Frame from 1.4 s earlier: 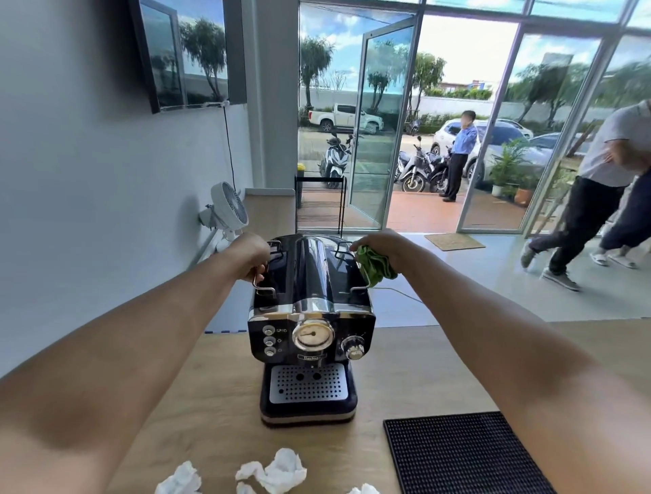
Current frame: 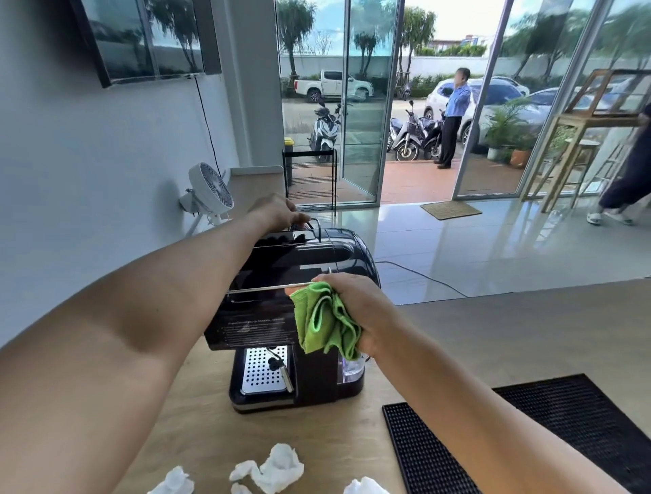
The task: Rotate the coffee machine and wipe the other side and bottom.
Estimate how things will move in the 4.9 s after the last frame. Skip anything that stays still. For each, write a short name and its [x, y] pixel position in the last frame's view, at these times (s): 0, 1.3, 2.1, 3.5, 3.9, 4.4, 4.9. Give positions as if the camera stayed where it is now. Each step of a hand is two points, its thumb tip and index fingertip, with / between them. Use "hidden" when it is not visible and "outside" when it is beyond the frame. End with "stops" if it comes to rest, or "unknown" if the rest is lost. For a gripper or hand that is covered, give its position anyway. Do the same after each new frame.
black espresso coffee machine: [295, 316] [309, 310] [309, 308] [299, 313] stops
green rag: [323, 320] [395, 279] [366, 341] [371, 305] [355, 349] [355, 354] [349, 381]
left hand: [313, 217]/[301, 223] [346, 242]/[324, 230] stops
right hand: [314, 284]/[313, 294] [403, 243]/[390, 252] [358, 291]/[344, 302] [350, 304]/[377, 279] [350, 343]/[380, 328] [361, 343]/[387, 330] [364, 366]/[382, 359]

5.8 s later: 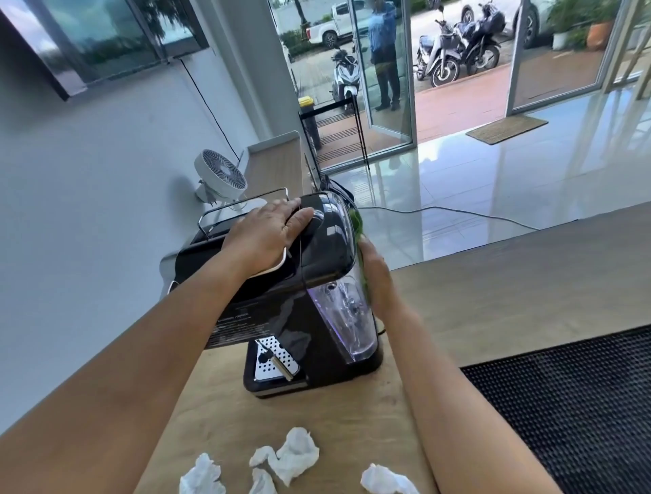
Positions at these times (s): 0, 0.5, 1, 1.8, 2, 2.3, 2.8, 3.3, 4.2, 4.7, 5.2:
green rag: [356, 224] [349, 209] [346, 208] [370, 289] [370, 282] [368, 272] [353, 213] [352, 278] [345, 334] [370, 352] [368, 278]
right hand: [358, 231]/[345, 236] [347, 223]/[330, 231] [348, 203]/[324, 216] [348, 249]/[342, 259] [351, 244]/[342, 253] [368, 283]/[346, 299] [353, 228]/[332, 240] [365, 260]/[357, 241] [338, 323]/[377, 310] [376, 348]/[401, 327] [368, 279]/[348, 286]

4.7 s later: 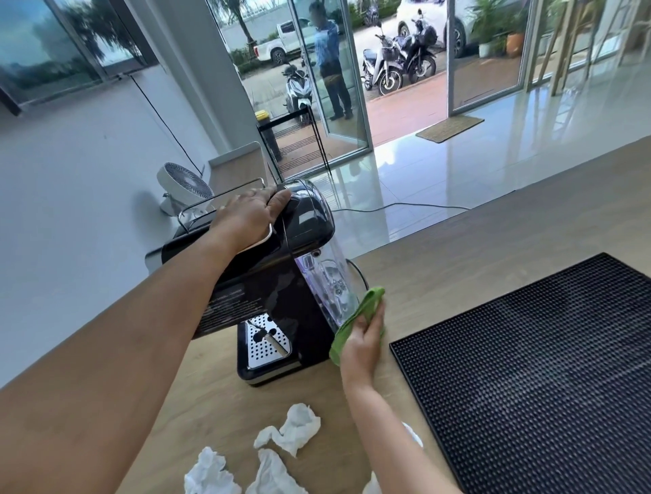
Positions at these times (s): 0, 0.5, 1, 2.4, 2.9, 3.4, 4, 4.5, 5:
green rag: [356, 321] [346, 258] [343, 260] [350, 338] [310, 261] [348, 332] [314, 355] [334, 346] [318, 277]
left hand: [288, 192]/[273, 186] [288, 193]/[274, 187] [288, 193]/[273, 188] [289, 192]/[274, 185] [259, 209]/[250, 195] stops
right hand: [361, 316]/[381, 294] [346, 258]/[328, 269] [315, 228]/[311, 245] [350, 322]/[365, 316] [301, 277]/[290, 248] [345, 354]/[318, 354] [304, 380]/[284, 374] [323, 359]/[314, 364] [319, 301]/[287, 284]

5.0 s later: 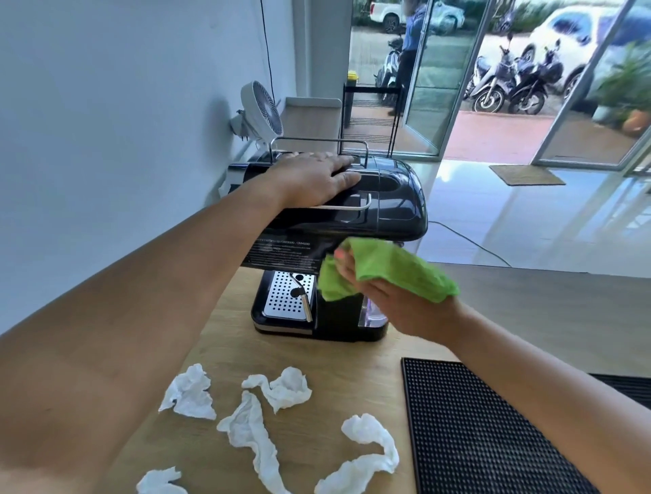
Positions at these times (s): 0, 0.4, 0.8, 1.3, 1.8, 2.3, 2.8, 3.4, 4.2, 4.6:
green rag: [381, 268] [362, 288] [348, 302] [451, 282] [430, 246] [414, 217] [417, 177] [401, 162] [401, 286] [411, 281]
left hand: [357, 175]/[350, 155] [359, 174]/[353, 155] [357, 174]/[351, 154] [388, 164]/[359, 163] [420, 181]/[379, 146] [421, 179]/[382, 153] stops

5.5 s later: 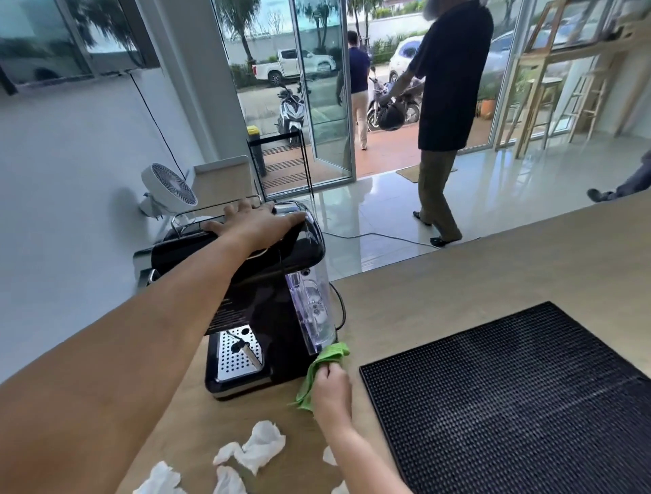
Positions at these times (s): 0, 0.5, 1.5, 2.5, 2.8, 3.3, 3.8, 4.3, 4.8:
black espresso coffee machine: [252, 297] [246, 298] [229, 292] [258, 305] [263, 308] [263, 312] [259, 314] stops
green rag: [320, 369] [290, 364] [224, 326] [326, 237] [332, 239] [334, 241] [255, 223] [228, 224] [211, 268]
left hand: [305, 212]/[273, 202] [274, 226]/[269, 217] [219, 203]/[225, 206] [187, 244]/[187, 254] [190, 249]/[189, 261] [188, 250]/[189, 263] [193, 239]/[196, 243] [194, 231]/[199, 237] [198, 239]/[196, 236]
right hand: [327, 368]/[317, 378] [301, 359]/[300, 355] [242, 261]/[219, 266] [295, 208]/[302, 215] [296, 215]/[306, 219] [301, 216]/[314, 219] [230, 195]/[231, 192] [229, 230]/[229, 208] [214, 276]/[212, 250]

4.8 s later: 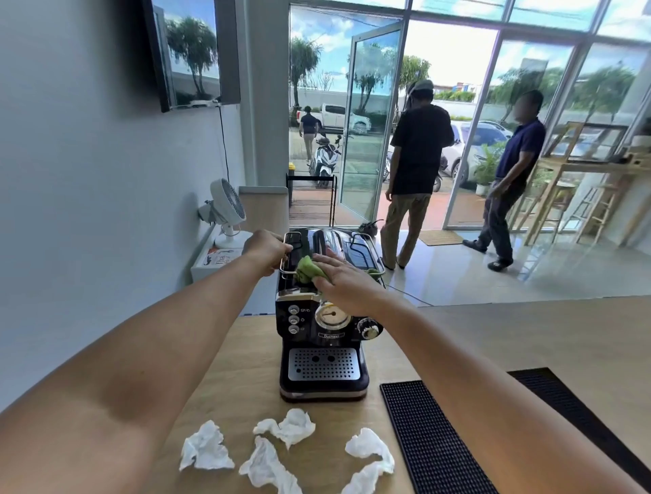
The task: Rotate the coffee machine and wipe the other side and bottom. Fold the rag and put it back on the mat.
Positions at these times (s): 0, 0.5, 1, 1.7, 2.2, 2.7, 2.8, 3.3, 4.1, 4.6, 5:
green rag: [309, 269] [326, 300] [330, 282] [446, 311] [524, 353] [527, 366] [525, 365] [551, 369] [527, 389] [503, 400] [480, 412]
left hand: [293, 247]/[291, 245] [289, 262]/[290, 262] [287, 262]/[289, 263] [416, 257]/[410, 254] [488, 322]/[486, 321] [539, 324]/[531, 324] [545, 338]/[525, 332] [482, 364]/[462, 362] [512, 337]/[512, 338] [511, 356]/[512, 359] [505, 378]/[501, 368]
right hand: [314, 275]/[309, 257] [340, 299]/[325, 287] [344, 288]/[331, 270] [448, 285]/[436, 285] [530, 329]/[514, 305] [582, 341]/[564, 346] [589, 344]/[577, 334] [625, 331]/[626, 318] [569, 357]/[564, 354] [526, 361]/[515, 361] [518, 385]/[493, 369]

